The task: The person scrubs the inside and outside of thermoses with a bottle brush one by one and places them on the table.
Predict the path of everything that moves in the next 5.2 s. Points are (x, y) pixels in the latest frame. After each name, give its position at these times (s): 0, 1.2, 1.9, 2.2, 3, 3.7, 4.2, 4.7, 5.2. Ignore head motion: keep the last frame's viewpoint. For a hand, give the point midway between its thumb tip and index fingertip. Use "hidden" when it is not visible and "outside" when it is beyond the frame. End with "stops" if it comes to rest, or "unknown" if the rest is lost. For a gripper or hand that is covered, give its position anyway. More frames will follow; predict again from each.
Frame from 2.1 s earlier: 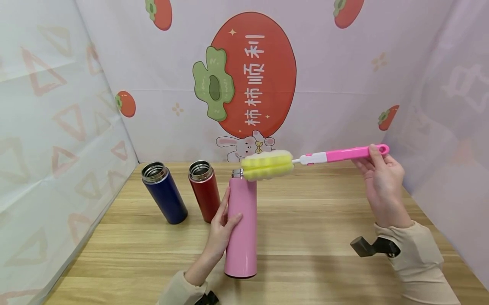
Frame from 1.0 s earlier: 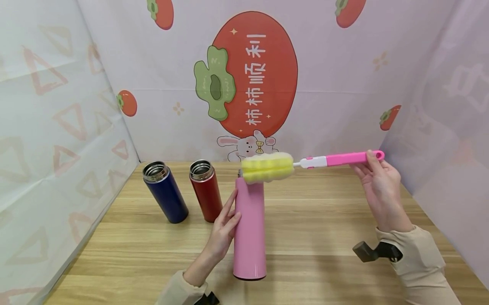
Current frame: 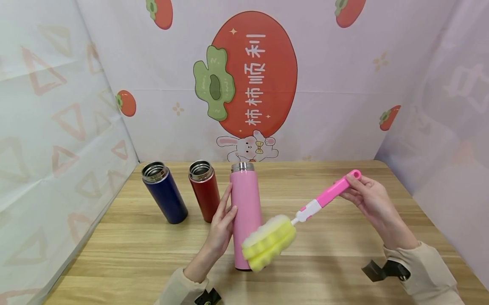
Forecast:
pink thermos: (246, 218) (245, 226) (250, 224) (250, 221) (249, 216) (249, 219) (245, 215) (225, 199) (208, 188)
yellow sponge bottle brush with pink handle: (304, 215) (314, 162) (317, 162) (314, 171) (310, 211) (311, 178) (317, 171) (329, 182) (326, 196)
left hand: (235, 196) (242, 207) (241, 206) (239, 204) (239, 200) (239, 203) (235, 202) (211, 190) (192, 183)
right hand: (348, 177) (371, 147) (375, 148) (369, 152) (352, 172) (362, 157) (373, 157) (388, 168) (385, 179)

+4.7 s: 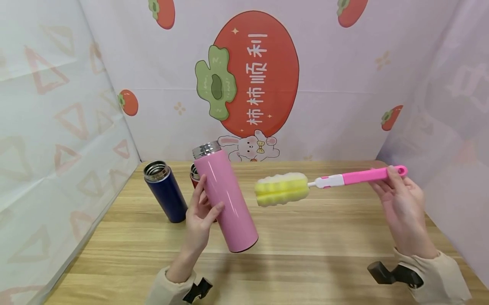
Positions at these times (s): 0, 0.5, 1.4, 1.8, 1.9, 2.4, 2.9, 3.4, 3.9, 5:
pink thermos: (226, 198) (209, 187) (211, 183) (211, 183) (211, 182) (211, 186) (213, 187) (216, 186) (218, 187) (238, 193)
yellow sponge bottle brush with pink handle: (330, 181) (327, 195) (305, 207) (305, 212) (306, 212) (318, 209) (311, 209) (301, 215) (304, 218) hidden
left hand: (213, 189) (194, 182) (196, 180) (197, 180) (196, 180) (196, 183) (197, 184) (203, 183) (206, 185) (232, 191)
right hand: (389, 168) (386, 179) (355, 188) (355, 192) (358, 192) (372, 192) (359, 192) (349, 197) (356, 198) unknown

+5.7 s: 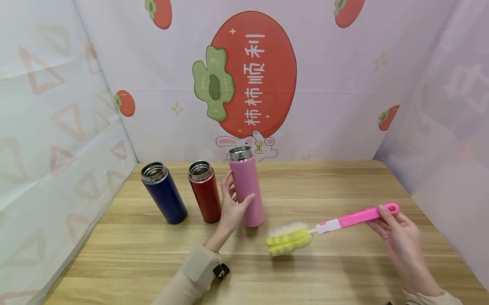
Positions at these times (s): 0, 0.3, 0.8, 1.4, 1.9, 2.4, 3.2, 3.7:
yellow sponge bottle brush with pink handle: (332, 225) (330, 225) (324, 223) (314, 226) (306, 228) (305, 229) (306, 234) (304, 239)
left hand: (243, 183) (245, 181) (245, 184) (244, 193) (244, 196) (242, 198) (208, 225) (199, 232)
right hand: (383, 210) (380, 210) (374, 209) (360, 210) (348, 212) (346, 214) (343, 227) (339, 237)

